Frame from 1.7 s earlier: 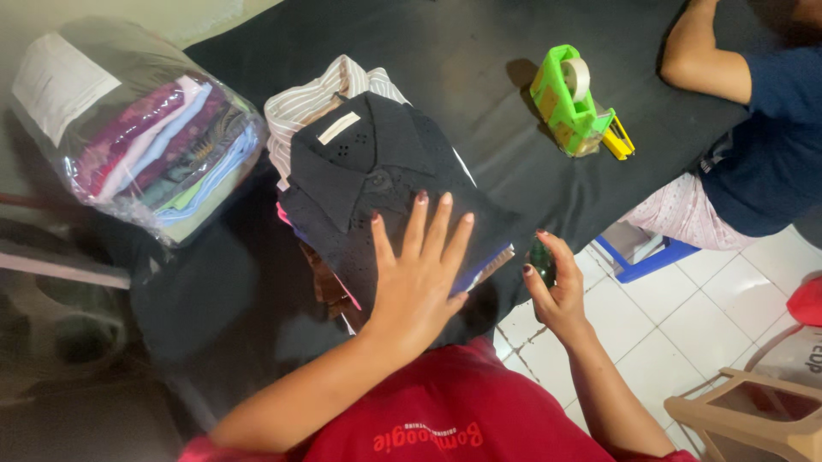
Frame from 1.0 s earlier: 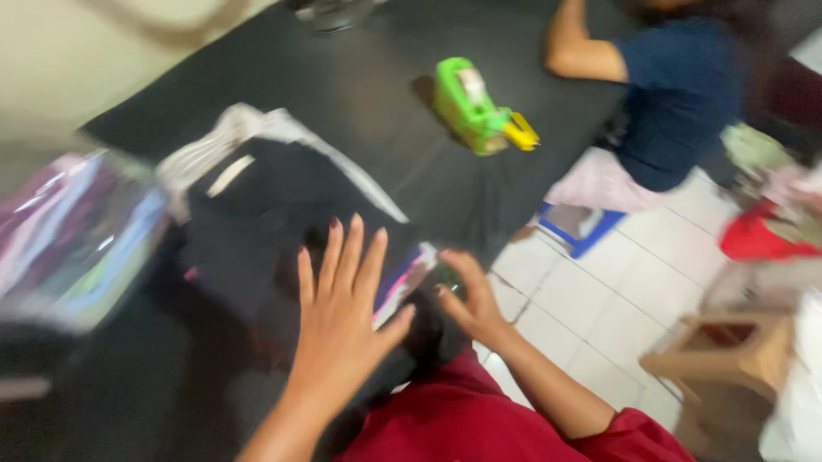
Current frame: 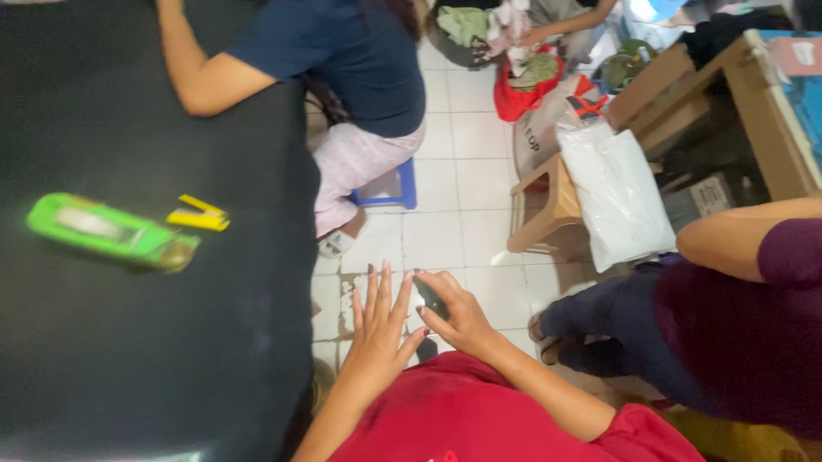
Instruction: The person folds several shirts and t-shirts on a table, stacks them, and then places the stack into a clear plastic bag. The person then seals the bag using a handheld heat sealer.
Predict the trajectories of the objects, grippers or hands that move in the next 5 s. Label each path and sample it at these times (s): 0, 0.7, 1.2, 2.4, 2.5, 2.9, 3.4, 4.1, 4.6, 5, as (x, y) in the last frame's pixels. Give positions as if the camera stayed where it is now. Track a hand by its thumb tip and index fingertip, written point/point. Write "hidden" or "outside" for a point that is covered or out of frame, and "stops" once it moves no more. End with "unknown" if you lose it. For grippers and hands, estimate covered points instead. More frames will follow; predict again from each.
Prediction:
small dark green spray bottle: (432, 299) (423, 288) (368, 326) (434, 285) (418, 279) (312, 316) outside outside outside outside
left hand: (426, 330)/(407, 275) (425, 324)/(382, 276) (381, 356)/(329, 320) (422, 313)/(381, 269) (392, 304)/(341, 271) outside outside outside outside outside
right hand: (422, 308)/(420, 271) (416, 303)/(408, 262) (365, 341)/(351, 298) (428, 297)/(430, 261) (414, 291)/(408, 256) (306, 321)/(278, 288) outside outside outside outside

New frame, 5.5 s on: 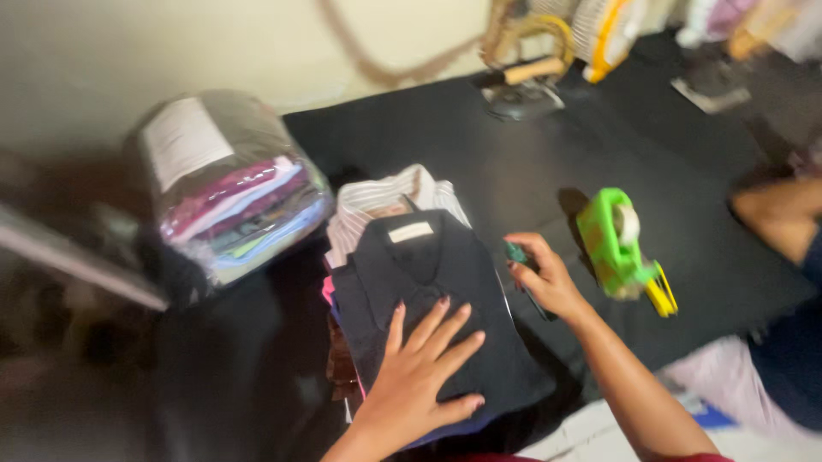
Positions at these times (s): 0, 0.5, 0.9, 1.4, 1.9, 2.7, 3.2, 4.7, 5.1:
small dark green spray bottle: (528, 272) (409, 176) (457, 188) (516, 238) (522, 261) (578, 254) (578, 254) (578, 254) (572, 246)
left hand: (479, 404)/(478, 335) (378, 384)/(358, 334) (307, 407)/(290, 387) (321, 373)/(301, 353) (318, 351)/(302, 334) (324, 356)/(308, 337) (335, 356)/(306, 289) (327, 390)/(306, 365) (326, 383)/(301, 359)
right hand: (512, 266)/(509, 238) (403, 190)/(380, 170) (454, 200)/(438, 176) (516, 255)/(527, 221) (525, 290)/(539, 257) (529, 294)/(542, 272) (618, 302)/(594, 229) (549, 349)/(559, 324) (554, 274)/(567, 249)

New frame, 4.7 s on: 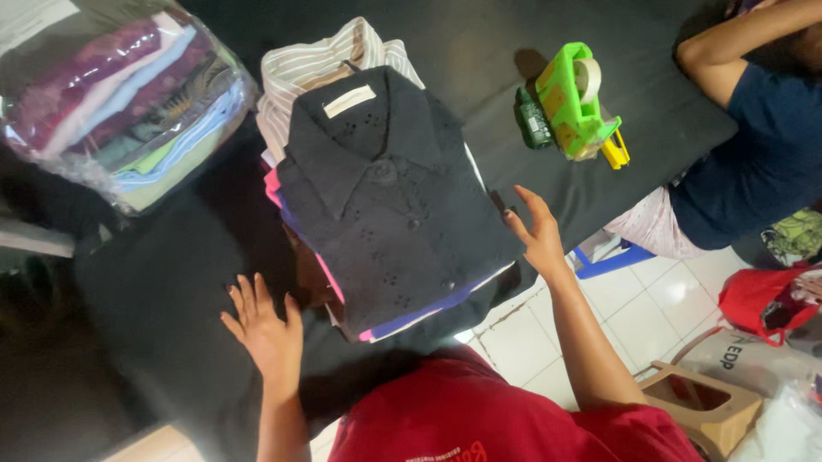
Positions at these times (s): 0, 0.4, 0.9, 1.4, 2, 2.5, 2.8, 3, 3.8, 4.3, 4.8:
small dark green spray bottle: (532, 119) (524, 109) (492, 163) (553, 294) (498, 353) (508, 326) (503, 319) (509, 319) (462, 330) (483, 301) (490, 315)
left hand: (288, 298)/(258, 278) (285, 291)/(250, 272) (281, 287)/(244, 270) (300, 282)/(266, 261) (311, 293)/(297, 260) (312, 292)/(302, 260) (311, 291)/(301, 259) (312, 292)/(302, 260) (393, 307)/(388, 256) (398, 269)/(415, 240) (418, 307)/(430, 256)
right hand: (509, 217)/(518, 190) (507, 142)/(520, 112) (489, 173)/(488, 144) (576, 301)/(563, 243) (502, 355)/(519, 281) (490, 332)/(520, 302) (489, 324)/(515, 296) (492, 319)/(519, 294) (435, 342)/(474, 295) (461, 300)/(490, 269) (471, 311)/(500, 288)

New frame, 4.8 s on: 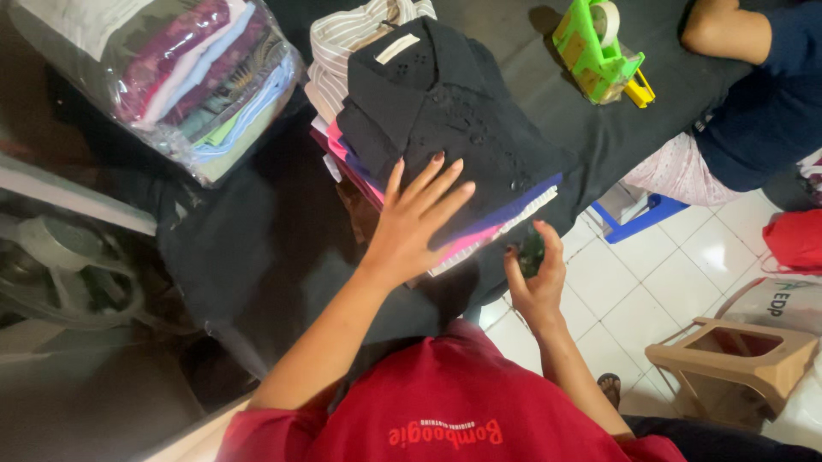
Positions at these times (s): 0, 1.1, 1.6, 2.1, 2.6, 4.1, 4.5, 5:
small dark green spray bottle: (529, 252) (523, 256) (535, 251) (509, 65) outside (536, 101) (544, 62) (544, 62)
left hand: (464, 240)/(472, 186) (454, 224)/(430, 174) (438, 266)/(393, 216) (324, 257)/(288, 242) (326, 252)/(291, 236) (332, 239)/(304, 219) (293, 199)/(259, 175) (465, 125)/(436, 80)
right hand: (511, 250)/(537, 222) (509, 257)/(531, 231) (522, 254)/(548, 228) (509, 93)/(482, 41) (400, 4)/outside (522, 104)/(536, 64) (491, 41)/(486, 3) (460, 117)/(428, 72)

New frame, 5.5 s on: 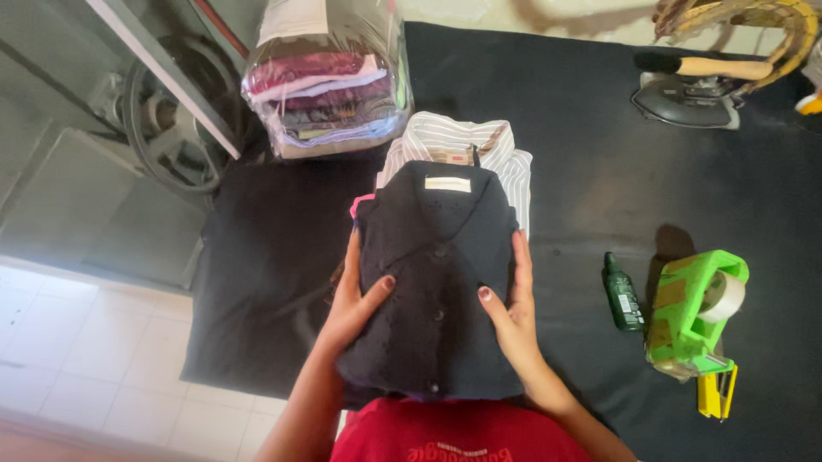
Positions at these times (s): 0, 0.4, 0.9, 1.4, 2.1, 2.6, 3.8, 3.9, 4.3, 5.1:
stack of folded shirts topped by a black blouse: (437, 269) (440, 280) (432, 283) (445, 284) (419, 259) (438, 259) (441, 246) (446, 248) (443, 254) (446, 264)
left hand: (392, 277)/(356, 224) (395, 279)/(359, 227) (363, 267)/(343, 226) (381, 275)/(359, 205) (442, 231)/(417, 174) (394, 220)/(383, 179) (337, 285)/(321, 251) (334, 284)/(320, 250) (342, 289)/(331, 257) (340, 324)/(324, 290)
right hand: (483, 290)/(519, 236) (487, 305)/(522, 256) (482, 297)/(527, 240) (511, 297)/(552, 240) (441, 246)/(444, 194) (475, 240)/(492, 183) (499, 286)/(507, 277) (500, 294)/(498, 288) (503, 334)/(516, 313) (515, 409)/(533, 388)

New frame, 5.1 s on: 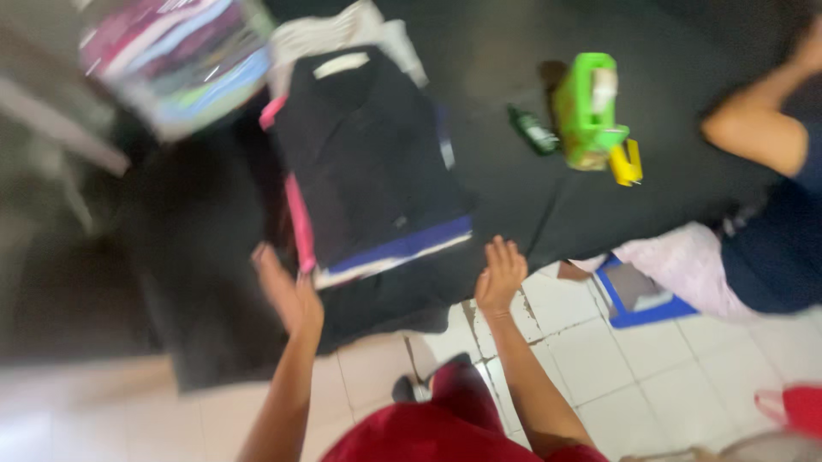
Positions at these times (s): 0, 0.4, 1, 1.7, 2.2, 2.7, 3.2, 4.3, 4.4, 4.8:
left hand: (302, 277)/(270, 254) (451, 349)/(455, 324) (531, 273)/(520, 229) (791, 405)/outside outside outside outside outside outside outside
right hand: (484, 267)/(489, 243) (473, 284)/(477, 259) (469, 312)/(472, 288) (749, 373)/outside outside outside outside outside outside outside

